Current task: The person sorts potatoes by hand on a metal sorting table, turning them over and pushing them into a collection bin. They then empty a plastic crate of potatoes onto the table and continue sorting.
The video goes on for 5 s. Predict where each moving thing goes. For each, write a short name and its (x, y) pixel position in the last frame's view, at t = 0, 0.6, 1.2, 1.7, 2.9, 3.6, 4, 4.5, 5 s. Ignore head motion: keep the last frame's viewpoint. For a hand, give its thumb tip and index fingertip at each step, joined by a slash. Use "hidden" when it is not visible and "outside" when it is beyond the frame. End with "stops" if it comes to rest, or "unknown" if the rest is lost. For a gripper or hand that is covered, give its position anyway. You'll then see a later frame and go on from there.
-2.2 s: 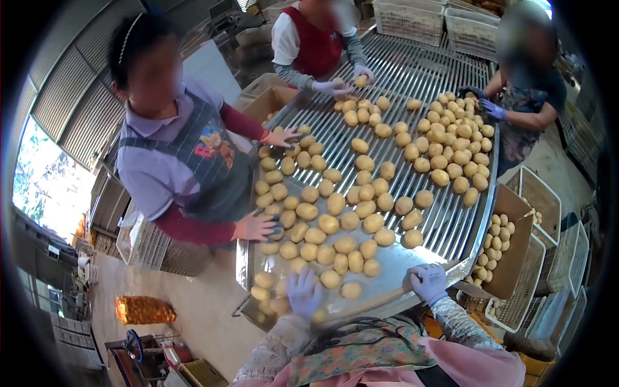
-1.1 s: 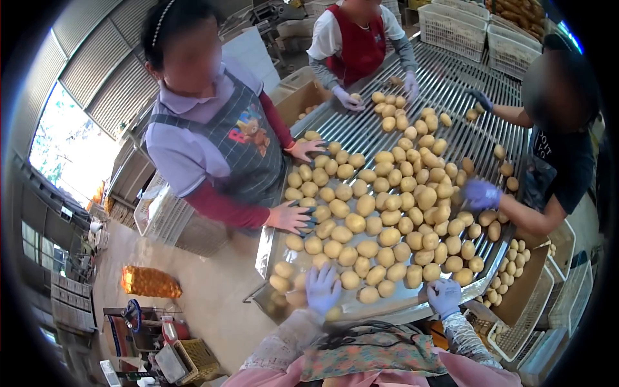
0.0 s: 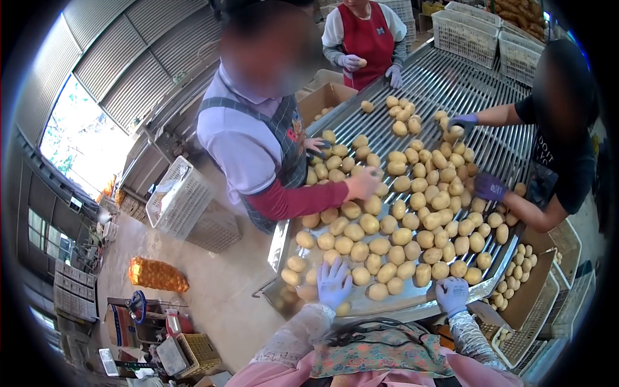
right hand: (439, 287)/(439, 288) (438, 286)/(439, 287) (438, 286)/(439, 287) (433, 289)/(434, 285) (390, 294)/(387, 271) (396, 305)/(392, 287) (376, 314)/(371, 308) (421, 244)/(428, 222) (406, 225)/(408, 213)

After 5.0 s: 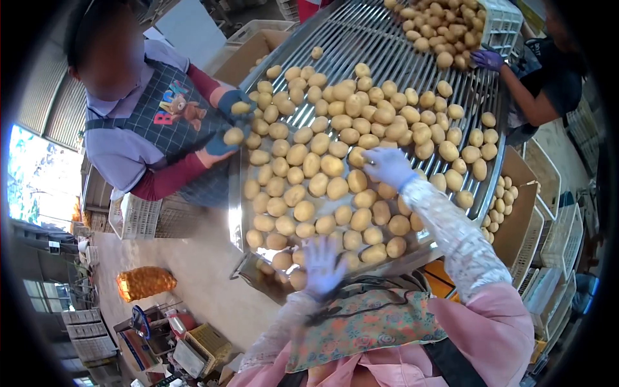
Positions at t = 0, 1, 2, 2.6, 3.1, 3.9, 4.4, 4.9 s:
left hand: (344, 263)/(330, 239) (339, 259)/(335, 237) (339, 262)/(330, 238) (344, 259)/(336, 234) (346, 256)/(341, 233) (327, 264)/(319, 241) (346, 234)/(340, 210) (342, 238)/(316, 219)
right hand: (369, 172)/(369, 158) (467, 274)/(472, 264) (365, 272)/(354, 263) (369, 207)/(368, 200) (375, 196)/(375, 181) (400, 232)/(403, 208) (399, 210)/(399, 185) (477, 174)/(487, 154)

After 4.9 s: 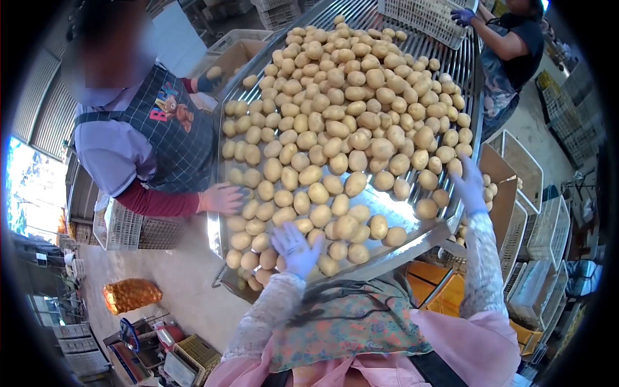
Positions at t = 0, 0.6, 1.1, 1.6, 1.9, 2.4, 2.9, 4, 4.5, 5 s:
yellow potato: hidden (400, 143) (504, 219) hidden hidden hidden hidden hidden hidden hidden
left hand: (319, 242)/(293, 224) (318, 270)/(308, 248) (320, 259)/(314, 232) (291, 287)/(284, 266) (293, 253)/(280, 235) (263, 256)/(252, 243) (292, 287)/(291, 275) (317, 351)/(311, 347) (322, 374)/(319, 377) (312, 363)/(307, 363)
right hand: (451, 172)/(460, 152) (394, 151)/(395, 131) (492, 218)/(511, 207) (359, 267)/(350, 254) (328, 282)/(321, 278) (310, 281)/(295, 273) (338, 266)/(317, 248) (278, 287)/(258, 280) (263, 282)/(243, 272) (258, 275)/(242, 267)

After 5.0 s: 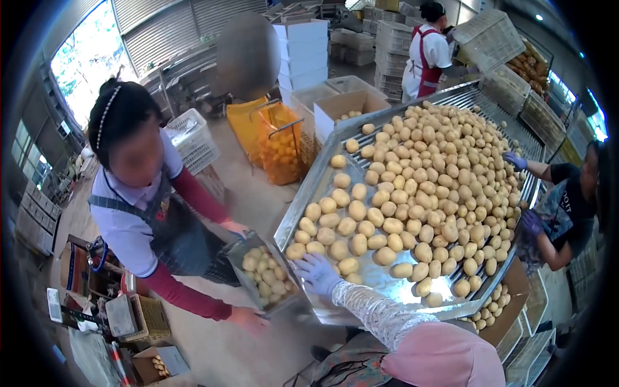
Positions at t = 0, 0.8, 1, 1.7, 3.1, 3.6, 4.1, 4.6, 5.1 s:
grey-green sack on a wire frame: hidden (275, 314) (280, 291) (281, 292) (357, 266) stops
yellow potato: hidden hidden hidden hidden hidden (439, 268) (494, 323) hidden hidden
yellow potato: hidden hidden hidden hidden (473, 288) (473, 288) (473, 288) (471, 284) (468, 263)
left hand: outside (273, 284)/(270, 281) (269, 264)/(261, 255) (312, 334)/(314, 334) (420, 241)/(424, 224) (424, 244)/(430, 236) (427, 278)/(436, 257) (397, 285)/(404, 266) (413, 299)/(420, 282)
right hand: (305, 283)/(295, 268) (309, 281)/(299, 273) (309, 278)/(300, 271) (340, 292)/(330, 283) (416, 252)/(423, 235) (439, 283)/(446, 276) (489, 325)/(498, 325) (472, 277)/(481, 264) (462, 263)/(470, 255)

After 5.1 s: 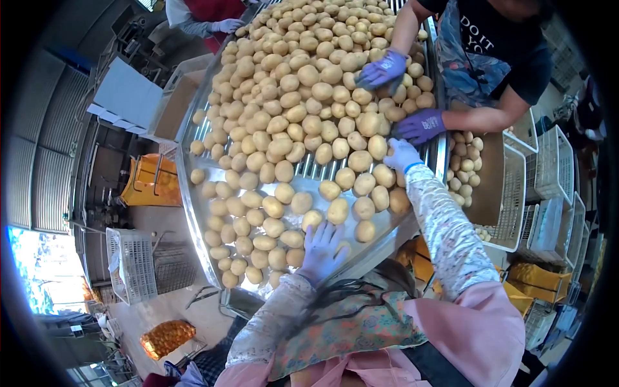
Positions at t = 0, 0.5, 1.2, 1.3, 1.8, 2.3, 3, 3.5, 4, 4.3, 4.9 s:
yellow potato: hidden hidden (373, 222) (374, 224) (354, 248) (364, 235) (398, 197) hidden hidden hidden hidden
yellow potato: hidden hidden hidden hidden hidden hidden hidden (386, 214) (352, 228) (350, 239) (359, 249)
left hand: (345, 249)/(340, 227) (344, 248)/(330, 223) (328, 280)/(319, 257) (313, 274)/(300, 254) (302, 252)/(291, 231) (347, 208)/(335, 188) (296, 192)/(282, 179) (349, 182)/(335, 163) (362, 238)/(343, 206) (356, 252)/(344, 220) (361, 263)/(355, 235)
right hand: (384, 160)/(388, 143) (430, 200)/(430, 183) (370, 211)/(362, 198) (362, 202)/(356, 186) (355, 254)/(348, 231) (363, 242)/(358, 227) (405, 215)/(406, 197) (471, 190)/(484, 176) (348, 238)/(349, 213) (347, 244)/(346, 225) (360, 259)/(362, 245)

